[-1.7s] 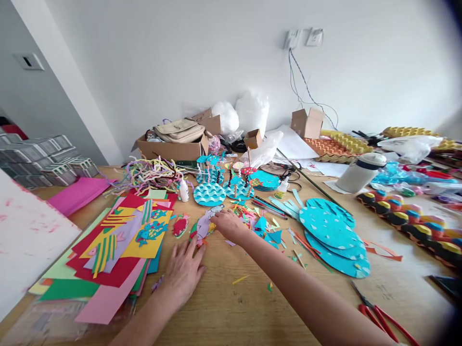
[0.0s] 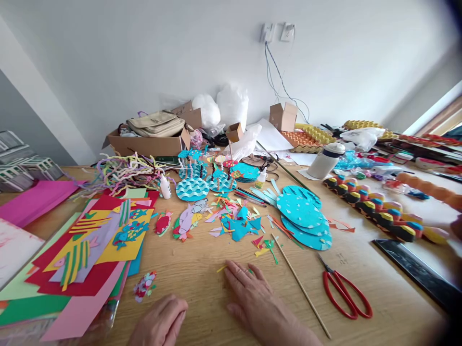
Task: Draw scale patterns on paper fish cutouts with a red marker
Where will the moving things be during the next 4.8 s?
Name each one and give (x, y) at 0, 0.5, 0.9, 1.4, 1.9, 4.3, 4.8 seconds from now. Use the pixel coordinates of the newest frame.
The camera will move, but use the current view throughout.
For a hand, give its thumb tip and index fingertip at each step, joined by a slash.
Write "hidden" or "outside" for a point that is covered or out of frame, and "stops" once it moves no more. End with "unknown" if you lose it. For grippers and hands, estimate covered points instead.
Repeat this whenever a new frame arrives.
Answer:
right hand: (229, 304)/(222, 272) (229, 300)/(217, 295) (207, 306)/(199, 307) (196, 315)/(203, 331) (222, 307)/(206, 307) unknown

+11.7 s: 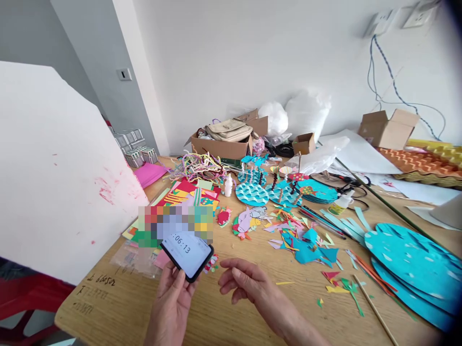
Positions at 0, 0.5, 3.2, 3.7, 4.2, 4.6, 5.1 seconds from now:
black smartphone: (184, 245) (158, 248) (233, 248) stops
left hand: (186, 268)/(180, 255) (166, 266)/(163, 259) unknown
right hand: (233, 268)/(220, 267) (252, 290)/(239, 295) outside outside (286, 322)/(277, 280) (320, 309)/(317, 281) (266, 299)/(262, 283)

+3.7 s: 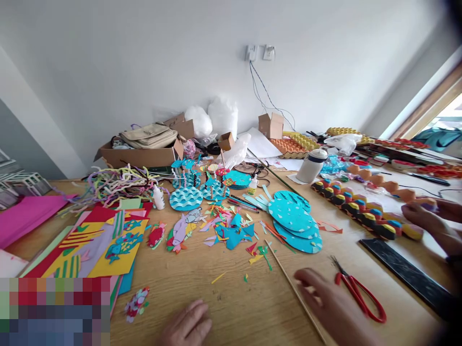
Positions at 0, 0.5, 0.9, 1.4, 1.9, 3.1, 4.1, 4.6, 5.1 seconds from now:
lavender paper fish cutout: (179, 229) (179, 229) (179, 229) (179, 229) (182, 227) (210, 247) (190, 256) (193, 270) (194, 268)
right hand: (302, 284)/(294, 283) (219, 321)/(211, 280) (245, 285)/(242, 260) (197, 311)/(195, 293) (195, 296)/(195, 304) (220, 243)/(223, 249) (198, 259)/(202, 266) (199, 262)/(203, 264) (205, 258)/(204, 258)

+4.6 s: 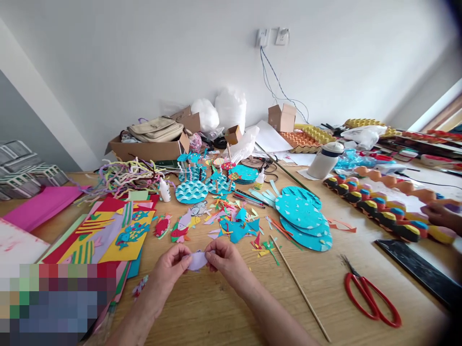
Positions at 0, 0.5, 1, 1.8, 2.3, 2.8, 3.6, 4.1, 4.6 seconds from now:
left hand: (195, 256)/(190, 258) (194, 259)/(189, 246) (194, 261)/(190, 248) (196, 271)/(206, 273) (210, 294)/(218, 305) (176, 297)/(190, 299) (169, 295)/(193, 288) (193, 286)/(204, 264) (194, 283)/(204, 267)
right hand: (202, 253)/(206, 255) (209, 249)/(208, 249) (209, 247)/(209, 246) (214, 252)/(208, 253) (210, 251)/(204, 255) (212, 255)/(206, 263) (255, 265)/(251, 272) (293, 261)/(290, 267) (256, 206)/(252, 209)

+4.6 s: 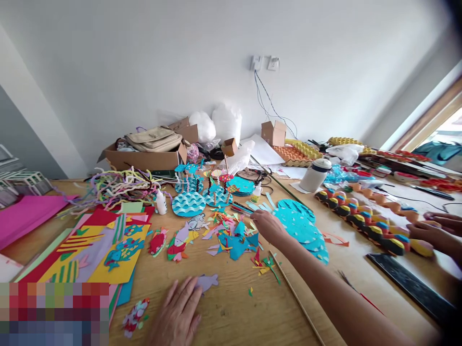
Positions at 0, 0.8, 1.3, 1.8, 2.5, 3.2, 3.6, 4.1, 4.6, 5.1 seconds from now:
thin blue pen: (243, 208) (243, 208) (240, 207) (253, 203) (237, 246) (234, 245) (236, 249) (236, 238) (241, 246) (239, 242)
left hand: (193, 308)/(204, 289) (191, 309)/(205, 301) (190, 310)/(204, 305) (184, 307)/(202, 302) (167, 282)/(184, 266) (196, 241)/(195, 232) (196, 239)/(195, 232) (193, 265)/(196, 268) (184, 272)/(197, 264) (199, 237)/(198, 229)
right hand: (255, 220)/(251, 223) (246, 212)/(247, 208) (246, 210)/(249, 209) (265, 214)/(266, 216) (239, 258)/(237, 238) (232, 255)/(229, 250) (232, 255)/(228, 252) (236, 251)/(233, 244) (236, 252)/(235, 237) (236, 251)/(233, 243)

